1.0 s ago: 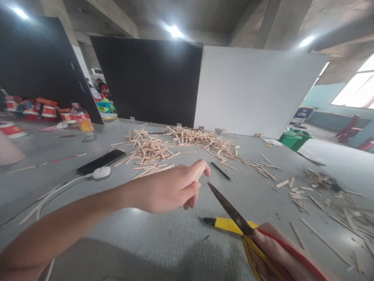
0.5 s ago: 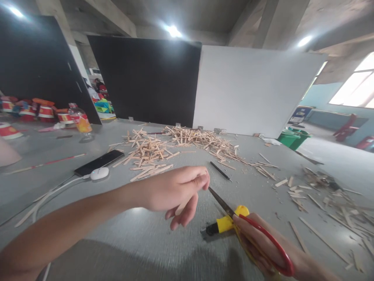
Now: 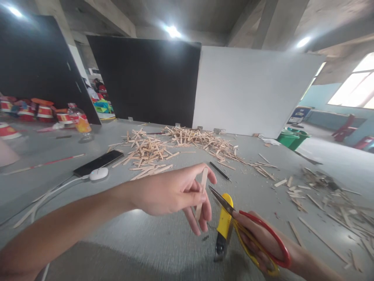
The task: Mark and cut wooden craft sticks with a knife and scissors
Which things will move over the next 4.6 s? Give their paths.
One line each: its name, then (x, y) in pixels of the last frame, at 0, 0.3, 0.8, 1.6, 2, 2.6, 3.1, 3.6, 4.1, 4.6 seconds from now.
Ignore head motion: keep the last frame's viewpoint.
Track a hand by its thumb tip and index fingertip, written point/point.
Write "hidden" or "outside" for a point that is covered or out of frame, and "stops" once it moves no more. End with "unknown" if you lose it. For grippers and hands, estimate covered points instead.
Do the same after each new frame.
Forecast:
red and yellow scissors: (237, 217) (236, 216) (236, 216) (236, 215) (236, 215) (241, 214) (246, 213) (256, 223) (257, 233) (256, 235)
wooden craft stick: (202, 193) (210, 193) (213, 188) (212, 181) (214, 183) (214, 181) (218, 200) (234, 237) (234, 249) (227, 253)
left hand: (213, 197)/(216, 187) (217, 204)/(210, 199) (222, 196)/(214, 213) (212, 182)/(210, 190) (221, 190)/(217, 198) (221, 188)/(214, 189) (217, 207)/(212, 208) (235, 242)/(235, 246) (228, 257)/(223, 259) (237, 232)/(226, 237)

